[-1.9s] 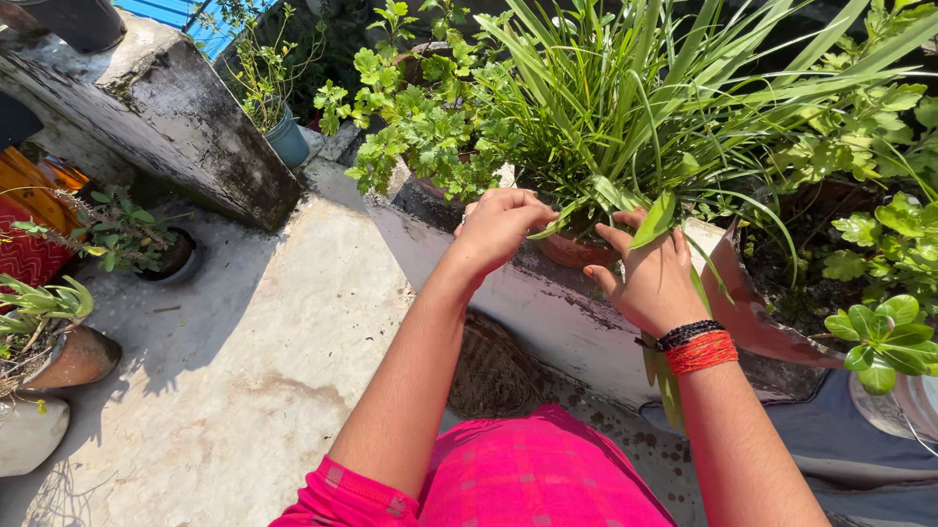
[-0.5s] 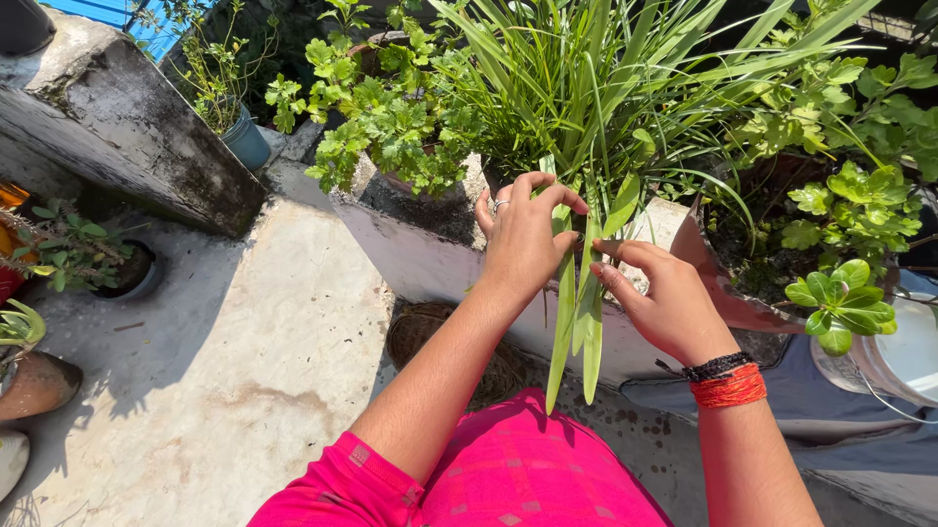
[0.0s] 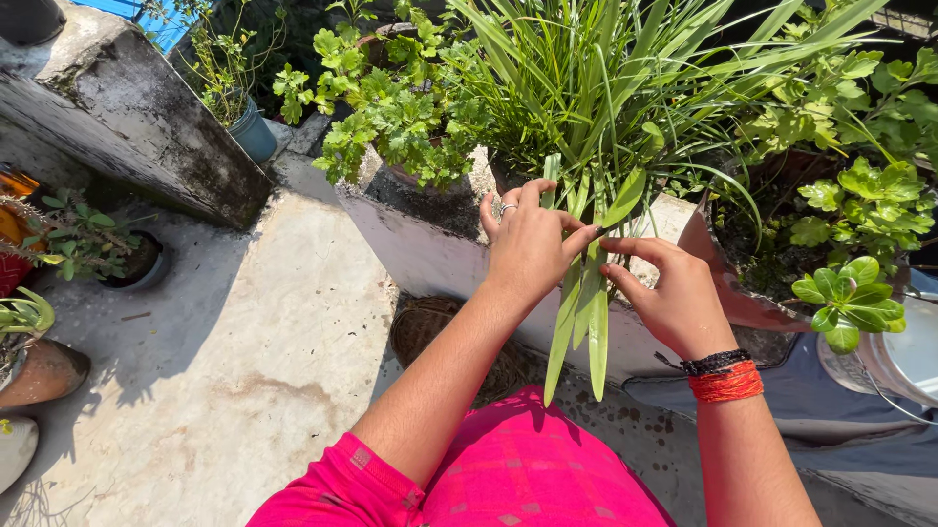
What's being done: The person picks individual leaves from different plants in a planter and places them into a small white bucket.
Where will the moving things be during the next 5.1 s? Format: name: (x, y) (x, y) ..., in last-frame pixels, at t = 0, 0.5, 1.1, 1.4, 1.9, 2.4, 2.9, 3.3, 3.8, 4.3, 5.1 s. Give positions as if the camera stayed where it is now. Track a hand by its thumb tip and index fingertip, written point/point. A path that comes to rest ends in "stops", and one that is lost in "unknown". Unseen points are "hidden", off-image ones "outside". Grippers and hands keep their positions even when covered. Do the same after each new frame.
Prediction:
left hand: (590, 238)/(579, 232) (576, 244)/(563, 240) (522, 221)/(515, 217) (570, 223)/(560, 208) (541, 243)/(545, 203) (536, 244)/(544, 228) (575, 272)/(569, 250) (583, 254)/(579, 234) (614, 159)/(617, 95) (652, 131)/(685, 87) (569, 118)/(592, 78)
right hand: (607, 270)/(613, 244) (597, 261)/(627, 246) (598, 261)/(602, 246) (557, 267)/(563, 249) (620, 251)/(641, 240) (674, 253)/(705, 232) (631, 258)/(632, 215) (689, 277)/(655, 218) (646, 134)/(642, 85) (622, 198)/(618, 165) (564, 171)/(543, 136)

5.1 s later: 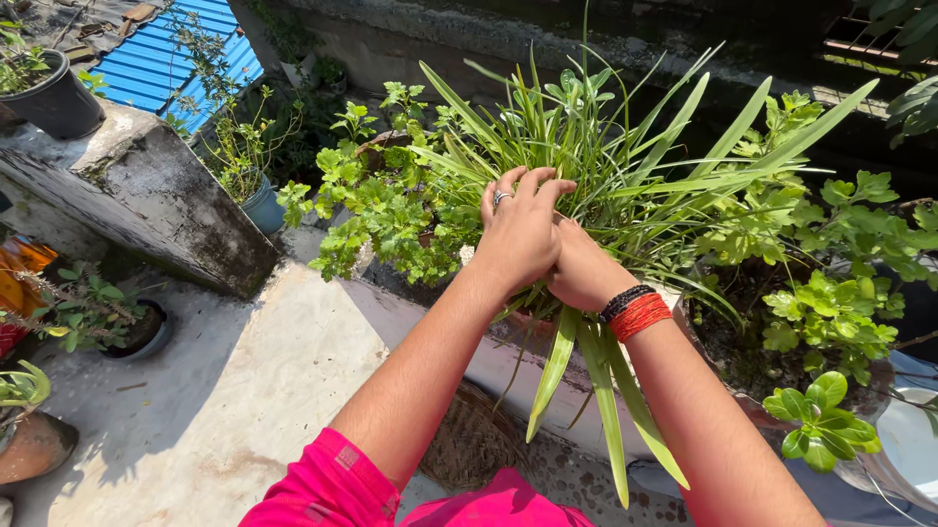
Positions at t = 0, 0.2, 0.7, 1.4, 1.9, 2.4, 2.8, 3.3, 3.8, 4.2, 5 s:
left hand: (546, 221)/(566, 185) (536, 227)/(548, 196) (522, 256)/(528, 210) (516, 276)/(521, 223) (515, 278)/(521, 227) (514, 280)/(518, 228) (516, 279)/(520, 228) (517, 282)/(520, 229) (520, 276)/(522, 226) (488, 285)/(475, 252) (492, 292)/(488, 261)
right hand: (544, 265)/(524, 232) (557, 275)/(530, 230) (600, 226)/(597, 214) (569, 210)/(574, 203) (572, 207)/(579, 204) (577, 204)/(587, 208) (574, 210)/(576, 200) (579, 207)/(591, 207) (579, 195)/(581, 193) (461, 277)/(449, 239) (517, 241)/(508, 216)

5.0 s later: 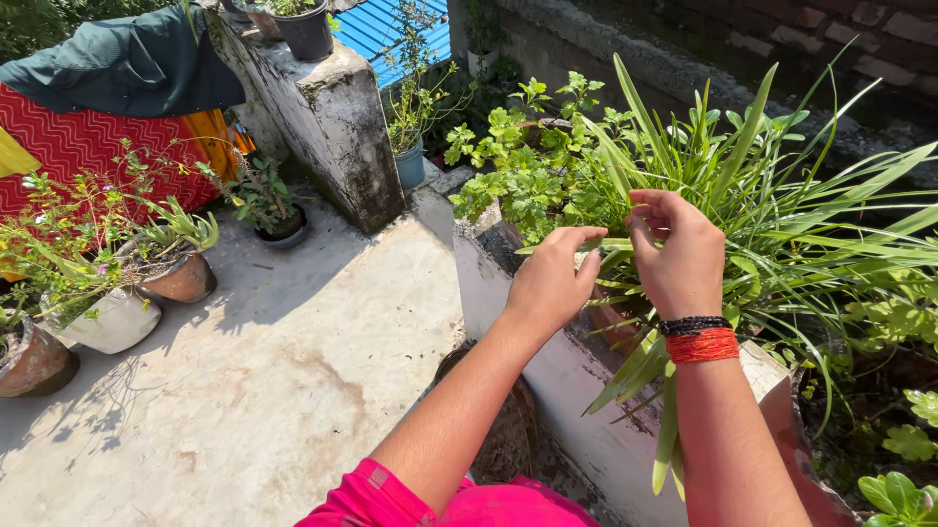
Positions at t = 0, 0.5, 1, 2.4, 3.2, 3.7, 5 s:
left hand: (594, 256)/(600, 232) (545, 173)/(557, 160) (537, 158)/(554, 152) (575, 140)/(585, 148) (571, 140)/(582, 127) (616, 195)/(631, 161) (669, 177)/(676, 168)
right hand: (634, 220)/(635, 195) (629, 172)/(627, 153) (639, 174)/(638, 165) (569, 181)/(581, 171) (653, 200)/(702, 183) (651, 174)/(641, 164) (715, 213)/(716, 181)

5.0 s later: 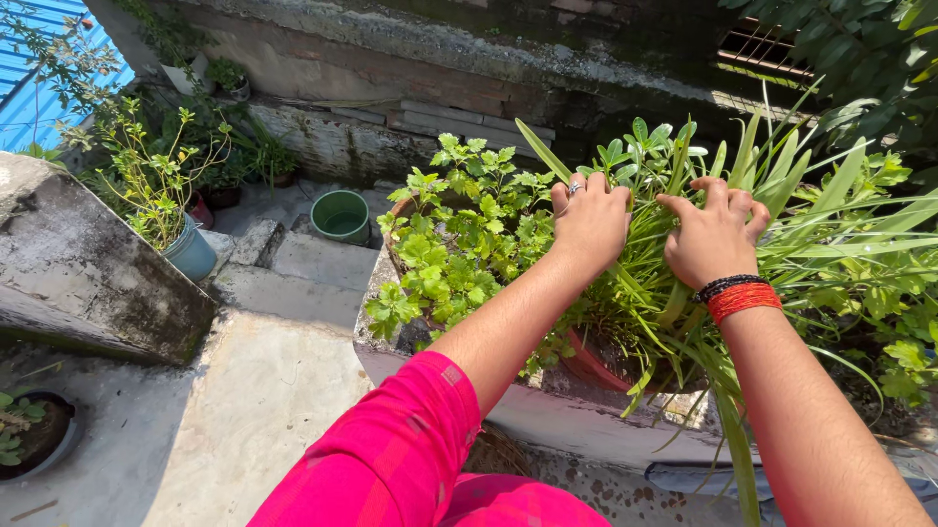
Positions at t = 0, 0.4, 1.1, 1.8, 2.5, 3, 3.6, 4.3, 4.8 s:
thin dry leaf piece: hidden hidden hidden hidden hidden (603, 232) (598, 228) (373, 221) (342, 241)
left hand: (623, 220)/(619, 205) (608, 219)/(613, 207) (600, 210)/(600, 201) (623, 217)/(620, 209) (597, 231)/(589, 230) (596, 237)/(589, 236) (586, 228)/(575, 227) (361, 239)/(360, 239) (308, 252)/(293, 241)
right hand: (679, 238)/(661, 203) (680, 236)/(662, 204) (680, 237)/(659, 208) (680, 242)/(663, 214) (625, 242)/(631, 236) (608, 248)/(612, 240) (610, 246)/(613, 237) (410, 244)/(398, 230) (365, 251)/(351, 237)

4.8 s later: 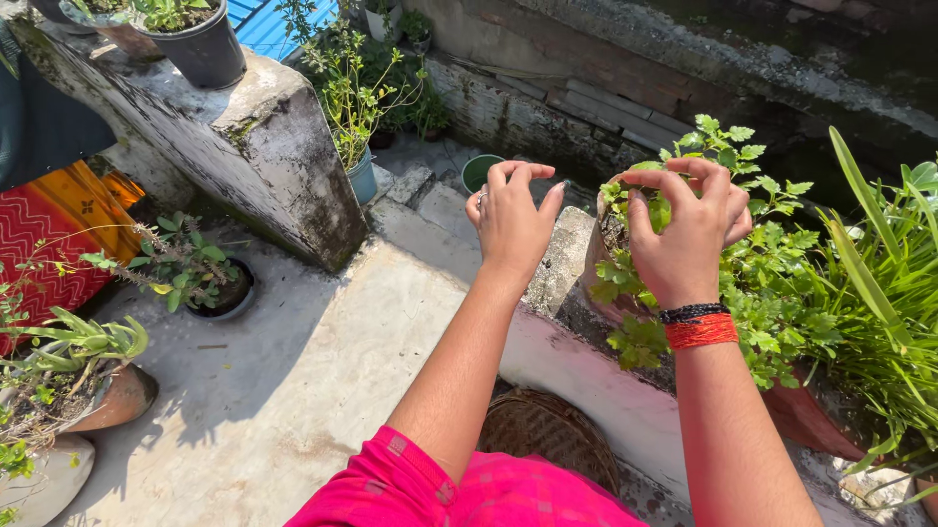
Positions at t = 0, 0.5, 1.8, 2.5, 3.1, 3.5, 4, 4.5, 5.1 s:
left hand: (560, 191)/(547, 178) (769, 193)/(776, 164) outside/(935, 225) (859, 281)/(934, 271) (849, 297)/(887, 278) (861, 301)/(869, 285) (863, 311)/(870, 285) (892, 321)/(903, 292) outside
right hand: (629, 201)/(623, 184) (836, 294)/(863, 277) (931, 260)/outside (930, 281)/outside (882, 303)/(895, 285) (887, 307)/(935, 262) (898, 304)/(915, 292) outside outside

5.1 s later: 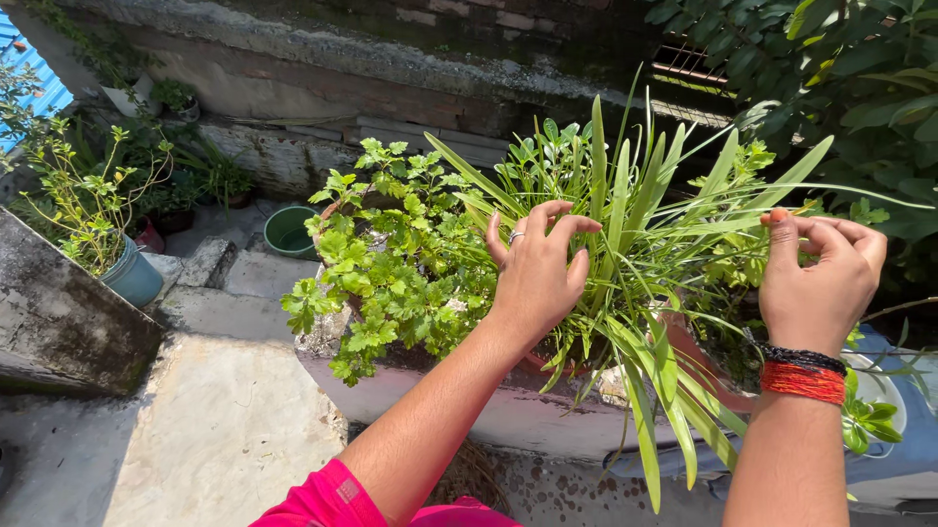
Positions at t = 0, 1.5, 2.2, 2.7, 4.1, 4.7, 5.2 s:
left hand: (579, 256)/(591, 229) (525, 265)/(529, 230) (532, 263)/(527, 221) (536, 263)/(531, 223) (616, 258)/(635, 236) (620, 253)/(638, 222) (613, 242)/(605, 189)
right hand: (774, 206)/(785, 220) (598, 234)/(589, 227) (579, 242)/(586, 232) (580, 254)/(593, 245) (697, 271)/(691, 255) (660, 216)/(641, 206) (645, 218)/(653, 217)

